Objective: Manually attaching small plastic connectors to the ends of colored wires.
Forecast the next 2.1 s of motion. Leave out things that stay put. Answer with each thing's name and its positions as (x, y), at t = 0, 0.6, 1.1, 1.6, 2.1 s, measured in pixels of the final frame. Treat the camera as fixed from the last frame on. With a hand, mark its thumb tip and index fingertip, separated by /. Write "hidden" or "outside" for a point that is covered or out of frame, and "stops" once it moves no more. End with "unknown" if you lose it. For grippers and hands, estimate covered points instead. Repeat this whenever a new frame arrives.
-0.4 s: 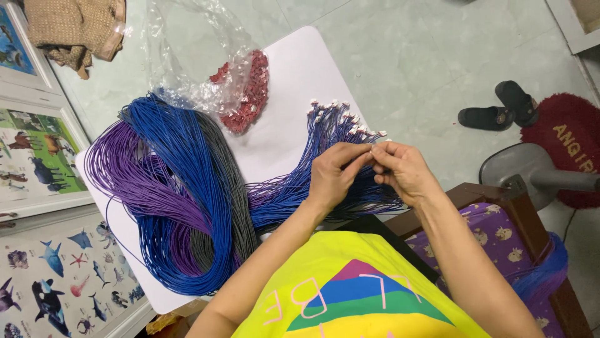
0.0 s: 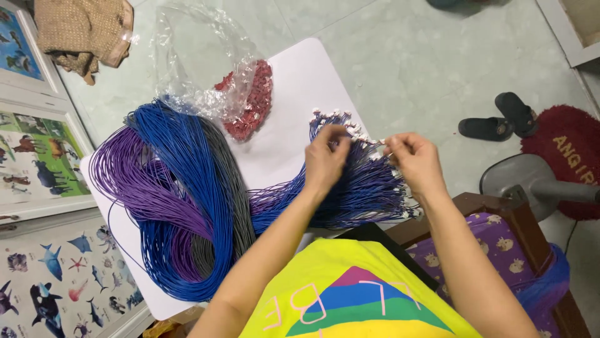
left hand: (351, 140)/(348, 132) (356, 149)/(347, 135) (346, 148)/(332, 131) (198, 116)/(197, 108) (204, 92)/(208, 91)
right hand: (391, 140)/(386, 143) (373, 154)/(378, 147) (370, 157)/(368, 150) (359, 150)/(363, 136) (363, 153)/(368, 137)

